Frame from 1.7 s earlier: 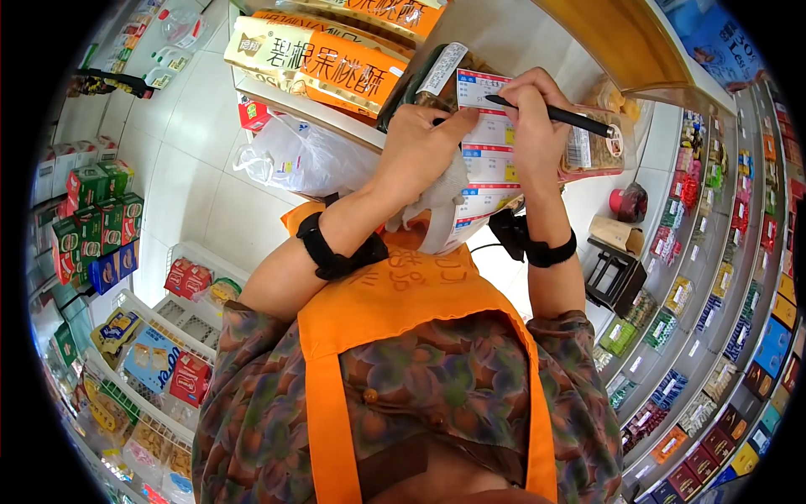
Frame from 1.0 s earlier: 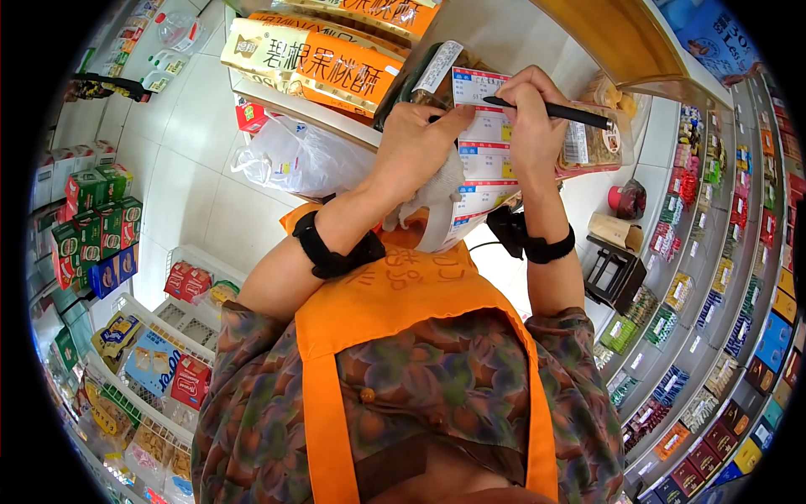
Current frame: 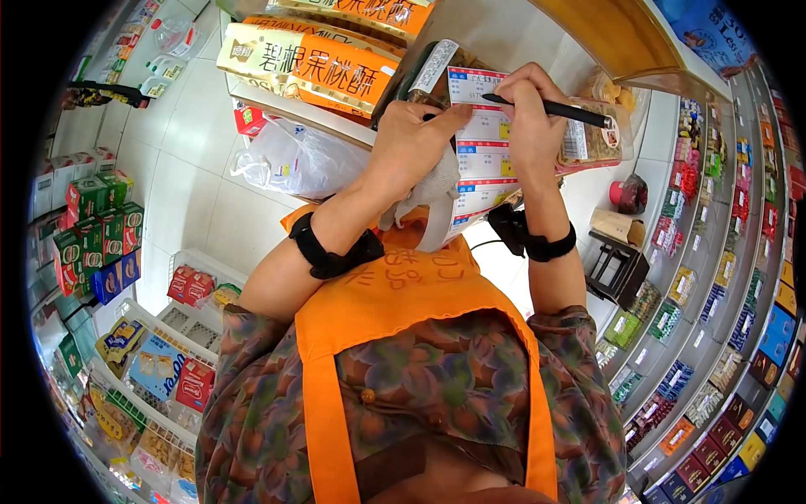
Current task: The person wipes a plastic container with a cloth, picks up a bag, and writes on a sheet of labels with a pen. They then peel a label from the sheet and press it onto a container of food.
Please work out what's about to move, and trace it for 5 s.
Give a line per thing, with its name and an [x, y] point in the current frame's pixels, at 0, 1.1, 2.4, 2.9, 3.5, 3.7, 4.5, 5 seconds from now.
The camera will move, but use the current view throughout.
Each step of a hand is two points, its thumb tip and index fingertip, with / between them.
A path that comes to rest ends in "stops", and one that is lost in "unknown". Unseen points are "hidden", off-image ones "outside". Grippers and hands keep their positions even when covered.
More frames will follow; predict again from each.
black pen: [557, 110] [559, 111] [585, 129] [559, 89] [551, 89] stops
sheet of price labels: [480, 154] [481, 153] [456, 141] [465, 138] stops
grey cloth: [429, 192] [429, 193] [388, 179] [406, 173] stops
black pen cap: [428, 117] [429, 118] [392, 104] [410, 99] stops
left hand: [469, 109]/[464, 134] [466, 113]/[460, 135] [444, 107]/[442, 111] [456, 96]/[450, 111] stops
right hand: [517, 85]/[503, 94] [520, 86]/[507, 98] [550, 75]/[544, 67] [515, 68]/[505, 76] stops

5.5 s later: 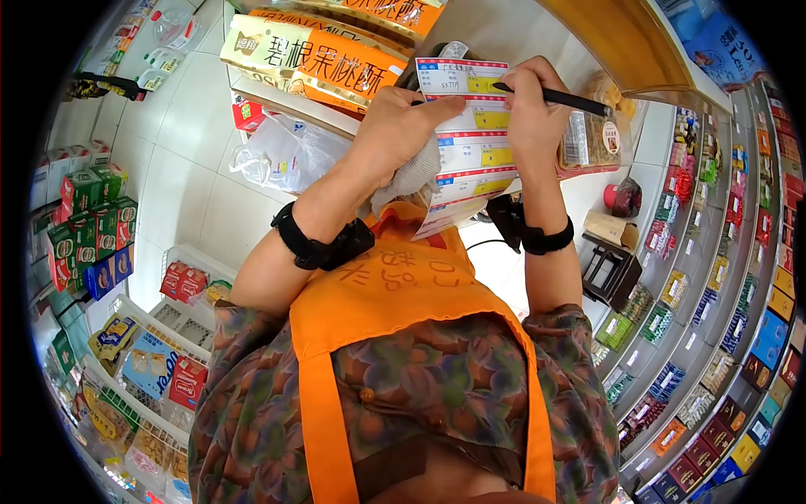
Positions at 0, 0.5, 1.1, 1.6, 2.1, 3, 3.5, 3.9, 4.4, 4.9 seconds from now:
black pen: [560, 98] [561, 140] [575, 207] [571, 218] [571, 210] [588, 203] [559, 210] [560, 209] [552, 201] [589, 173]
sheet of price labels: [470, 142] [474, 155] [511, 205] [504, 213] [504, 209] [490, 244] [468, 252] [460, 254] [457, 251] [462, 185]
sheet of price labels: hidden hidden hidden hidden hidden [512, 157] [477, 170] [467, 163] [451, 159] [469, 121]
grey cloth: [412, 174] [382, 191] [417, 237] [421, 251] [417, 253] [399, 253] [380, 239] [390, 244] [381, 242] [364, 198]
black pen cap: [417, 102] [409, 121] [429, 180] [442, 189] [436, 189] [432, 193] [424, 177] [427, 181] [416, 179] [388, 109]
left hand: [467, 107]/[459, 116] [466, 141]/[460, 137] [481, 201]/[485, 157] [487, 215]/[500, 135] [483, 217]/[504, 124] [480, 226]/[499, 165] [475, 216]/[468, 204] [470, 214]/[461, 200] [458, 212]/[449, 200] [452, 140]/[448, 130]
right hand: [517, 74]/[510, 85] [528, 105]/[535, 81] [566, 171]/[587, 153] [552, 183]/[566, 163] [559, 176]/[568, 156] [545, 167]/[545, 160] [501, 174]/[501, 173] [480, 180]/[486, 184] [469, 191]/[474, 181] [522, 146]/[536, 128]

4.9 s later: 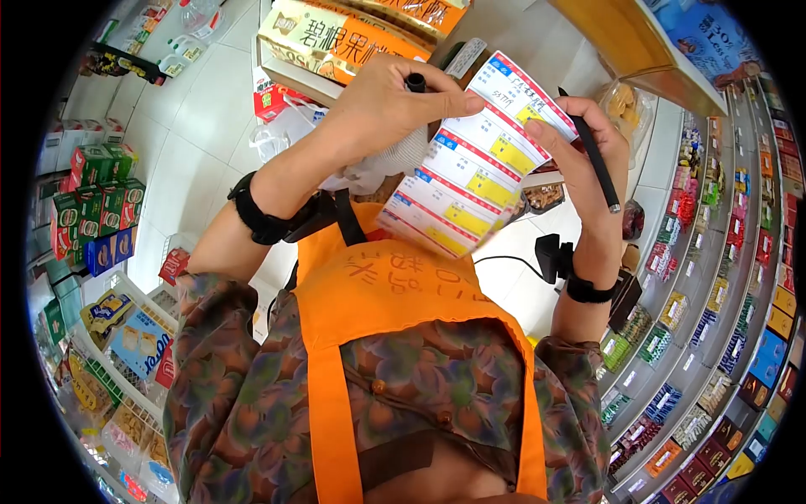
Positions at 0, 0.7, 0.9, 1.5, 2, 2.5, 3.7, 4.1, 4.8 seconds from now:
black pen: [592, 151] [593, 167] [548, 163] [558, 172] [558, 168] [552, 127] [546, 119] [536, 145] [533, 161]
sheet of price labels: [476, 157] [341, 21] [426, 175] [433, 154] [422, 149] [440, 141] [431, 140] [436, 142] [445, 150]
sheet of price labels: [484, 103] [503, 71] [475, 39] [523, 79] [506, 79] [503, 63] [498, 62] stops
single handwritten price label: hidden hidden hidden [523, 121] [496, 112] [514, 81] [501, 83] [502, 94] [513, 107]
grey cloth: [384, 161] [351, 104] [340, 86] [419, 122] [349, 86] [407, 125] [343, 92] stops
black pen cap: [414, 83] [208, 27] [456, 130] [462, 72] [441, 94] [438, 63] [441, 60] stops
left hand: [470, 112]/[466, 107] [243, 9]/outside [462, 127]/[508, 85] [480, 91]/[506, 78] [458, 105]/[470, 87] [458, 77]/[451, 65] [431, 107]/[475, 84] [442, 103]/[484, 89] [448, 107]/[482, 82]
right hand: [531, 124]/[544, 112] [585, 128]/[592, 121] [531, 126]/[558, 110] [549, 142]/[557, 133] [526, 135]/[531, 128] [534, 102]/[550, 91] [522, 95]/[540, 89] [539, 122]/[538, 112] [519, 135]/[528, 133]

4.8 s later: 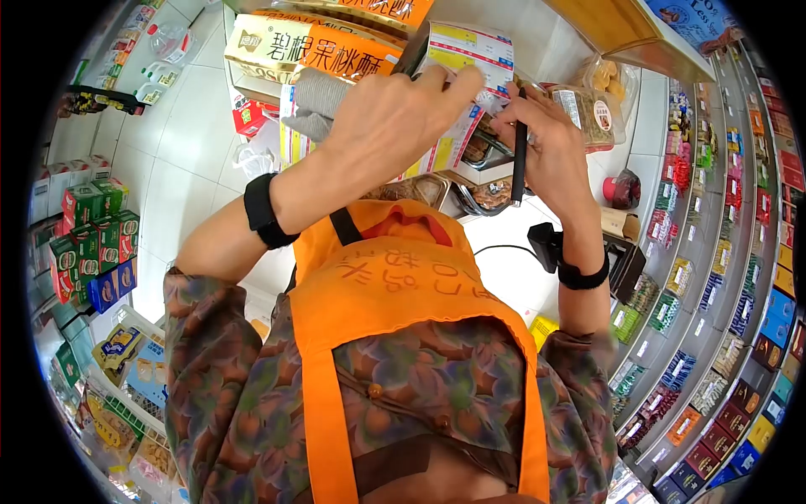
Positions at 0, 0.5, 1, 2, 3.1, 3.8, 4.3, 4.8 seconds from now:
black pen: [520, 149] [531, 134] [531, 131] [463, 251] [527, 260] [437, 196] [536, 219] [523, 111]
sheet of price labels: [428, 149] [297, 76] [289, 73] [301, 136] [288, 181] [367, 225] [378, 234] [391, 196]
single handwritten price label: [494, 96] [485, 104] [450, 104] [398, 268] [501, 203] hidden hidden hidden
grey cloth: [317, 103] [336, 74] [325, 76] [325, 159] [315, 170] [307, 201] [298, 202] [352, 171]
black pen cap: [412, 50] [413, 51] hidden hidden hidden hidden [383, 188] [410, 103]
left hand: [425, 104]/[458, 74] [435, 114]/[454, 95] [410, 126]/[437, 109] [367, 240]/[392, 231] [391, 176]/[406, 162] [370, 193]/[394, 169] [385, 185]/[397, 160] [432, 116]/[426, 90]
right hand: [503, 124]/[512, 121] [498, 99]/[500, 77] [500, 98]/[500, 76] [427, 252]/[422, 230] [519, 226]/[522, 224] [447, 185]/[437, 174] [544, 169]/[562, 159] [529, 83]/[538, 74]

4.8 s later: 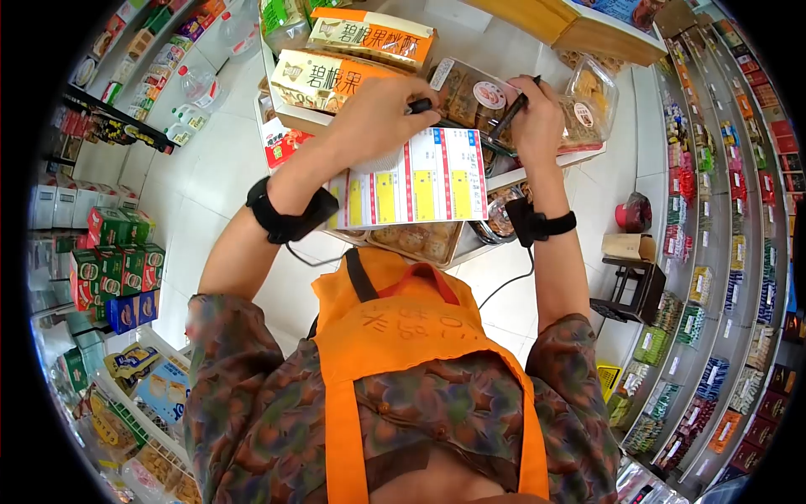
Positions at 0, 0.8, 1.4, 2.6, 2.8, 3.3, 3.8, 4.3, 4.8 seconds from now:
black pen: [510, 113] [520, 184] [500, 160] [535, 166] [536, 157] [563, 80] [529, 82] [525, 78] [520, 81]
sheet of price labels: [409, 180] [469, 122] [431, 66] [484, 110] [491, 119] [498, 133] [491, 125] [487, 129] [485, 129]
grey cloth: [378, 160] [387, 177] hidden [433, 138] [446, 159] [462, 181] [453, 165] stops
black pen cap: [419, 106] [401, 97] [381, 78] [417, 81] [439, 104] [456, 121] [447, 105] stops
left hand: [436, 112]/[431, 97] [434, 101]/[427, 105] [402, 63]/[389, 23] [453, 74]/[454, 81] [471, 100]/[469, 112] [480, 120]/[482, 123] [474, 103]/[477, 112] [465, 106]/[463, 118] [466, 107]/[463, 123]
right hand: [510, 90]/[516, 81] [519, 139]/[526, 132] [485, 90]/[498, 81] [521, 118]/[522, 108] [529, 111]/[532, 99] [562, 47]/[522, 49] [489, 64]/[486, 65] [491, 74]/[487, 83] [485, 79]/[481, 88]

